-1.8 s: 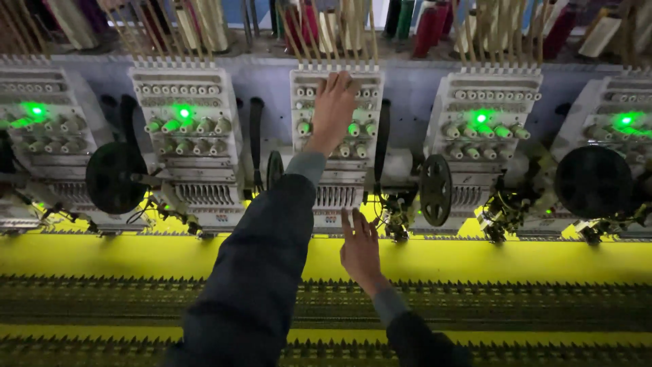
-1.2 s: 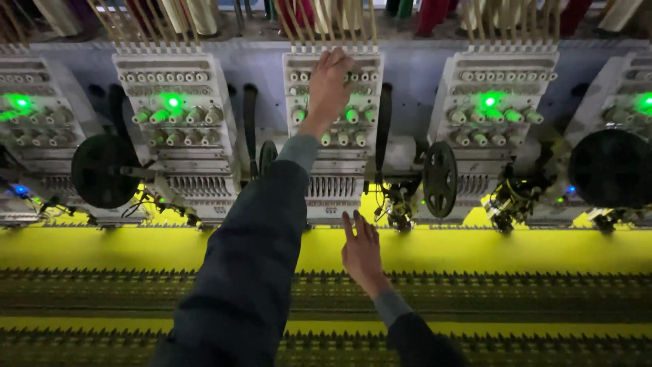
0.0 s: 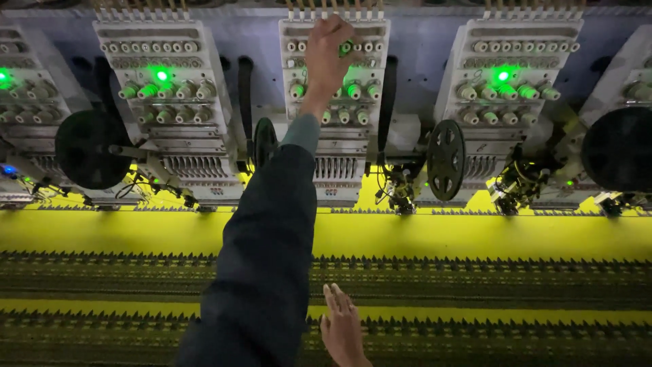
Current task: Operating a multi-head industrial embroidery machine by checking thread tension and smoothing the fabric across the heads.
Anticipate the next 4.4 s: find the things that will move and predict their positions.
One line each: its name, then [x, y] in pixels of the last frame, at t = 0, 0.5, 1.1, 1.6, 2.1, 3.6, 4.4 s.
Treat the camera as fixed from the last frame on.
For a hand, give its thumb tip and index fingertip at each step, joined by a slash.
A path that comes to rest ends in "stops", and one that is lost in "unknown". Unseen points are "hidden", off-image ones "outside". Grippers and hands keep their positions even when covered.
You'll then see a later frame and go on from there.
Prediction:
left hand: [365, 44]/[358, 40] [338, 30]/[343, 36] [323, 52]/[327, 40] [335, 50]/[322, 39] [335, 57]/[332, 46] [345, 54]/[336, 38] [338, 49]/[326, 43]
right hand: [324, 314]/[324, 284] [323, 330]/[323, 300] [343, 181]/[345, 179] [353, 122]/[338, 92] [351, 121]/[346, 112] [355, 124]/[340, 113] [359, 123]/[345, 117]

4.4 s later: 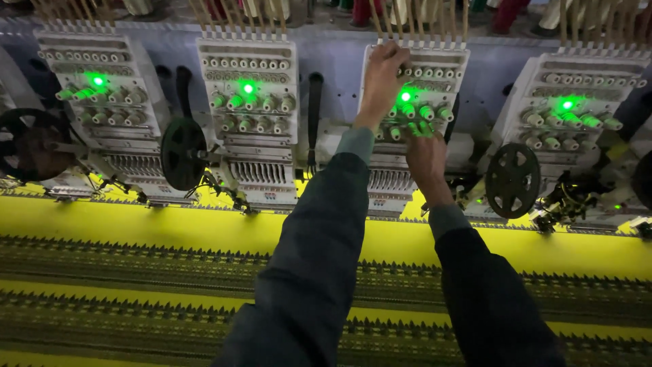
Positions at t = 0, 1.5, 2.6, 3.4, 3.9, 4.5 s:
left hand: [413, 73]/[406, 68] [251, 55]/[258, 44] [216, 62]/[216, 37] [339, 239]/[335, 219] [340, 254]/[337, 230] [335, 245]/[342, 238]
right hand: [419, 141]/[405, 134] [426, 142]/[422, 132] [418, 149]/[417, 138] [413, 139]/[414, 146] [416, 137]/[415, 126] [357, 263]/[356, 252]

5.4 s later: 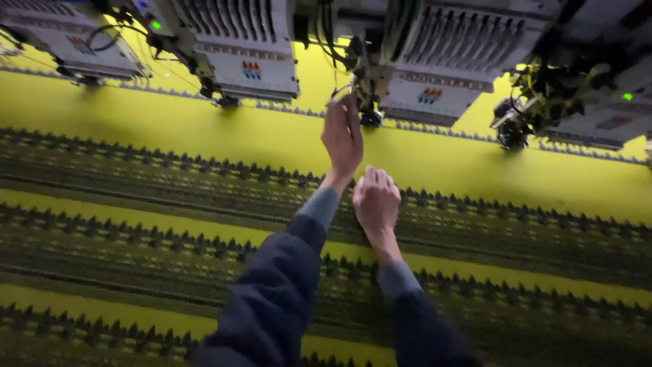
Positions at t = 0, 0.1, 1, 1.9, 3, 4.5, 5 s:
left hand: [353, 108]/[352, 100] [350, 91]/[345, 75] [365, 119]/[351, 104] [349, 110]/[350, 109] [352, 99]/[354, 108] [327, 74]/[333, 62] [190, 95]/[199, 95]
right hand: [363, 181]/[367, 172] [363, 180]/[368, 169] [355, 185]/[365, 173] [358, 187]/[366, 175] [359, 181]/[365, 169] [366, 176]/[367, 178] [349, 177]/[347, 172]

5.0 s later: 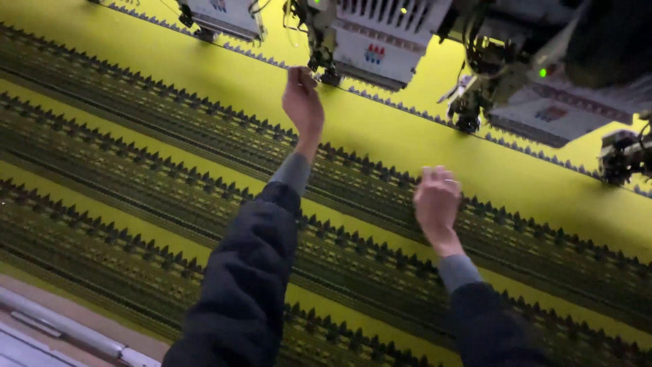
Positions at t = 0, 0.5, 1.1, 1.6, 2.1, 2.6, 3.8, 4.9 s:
left hand: [303, 73]/[309, 74] [305, 28]/[309, 9] [315, 33]/[322, 2] [312, 32]/[326, 12] [294, 80]/[294, 43] [374, 175]/[385, 158] [509, 96]/[541, 85] [510, 104]/[538, 87]
right hand: [428, 181]/[427, 175] [335, 69]/[329, 33] [339, 50]/[340, 31] [347, 45]/[341, 42] [314, 106]/[313, 75] [398, 194]/[391, 153] [499, 199]/[509, 162] [524, 125]/[521, 136]

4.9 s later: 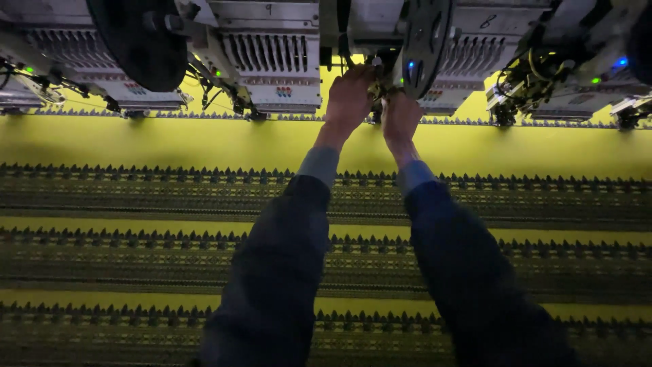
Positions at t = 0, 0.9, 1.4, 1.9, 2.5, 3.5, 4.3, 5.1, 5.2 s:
left hand: [364, 91]/[378, 72] [368, 77]/[374, 74] [365, 77]/[367, 72] [360, 71]/[367, 73] [347, 96]/[358, 84] [361, 91]/[365, 92] [368, 93]/[370, 86] stops
right hand: [389, 100]/[389, 110] [382, 98]/[379, 92] [372, 72]/[372, 81] [373, 93]/[386, 93] [384, 95]/[381, 96] [375, 88]/[376, 94] [374, 91]/[373, 100] [372, 96]/[385, 92] [373, 92]/[382, 90]

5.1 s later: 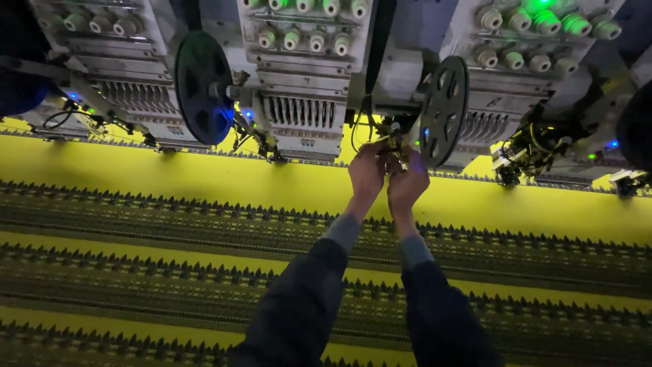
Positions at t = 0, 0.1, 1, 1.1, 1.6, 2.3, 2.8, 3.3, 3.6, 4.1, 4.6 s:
thin dark sequin strand: [392, 154] [391, 152] [386, 149] [386, 149] [388, 147] [395, 149] [396, 147] [385, 138] [388, 135] [389, 145] [384, 152]
left hand: [385, 152]/[387, 147] [384, 152]/[386, 146] [384, 150]/[383, 145] [384, 149]/[383, 142] [380, 152]/[385, 149] [382, 153]/[388, 148] [388, 150]/[390, 147] [376, 140]/[369, 124] [389, 135]/[387, 130] [387, 134]/[385, 133] [377, 141]/[379, 137]
right hand: [391, 155]/[403, 152] [392, 151]/[400, 151] [391, 155]/[392, 157] [393, 154]/[393, 158] [395, 155]/[400, 152] [398, 157]/[399, 153] [399, 153]/[399, 149] [398, 144]/[401, 147] [399, 134]/[405, 126] [400, 127]/[402, 120] [403, 129]/[406, 128]

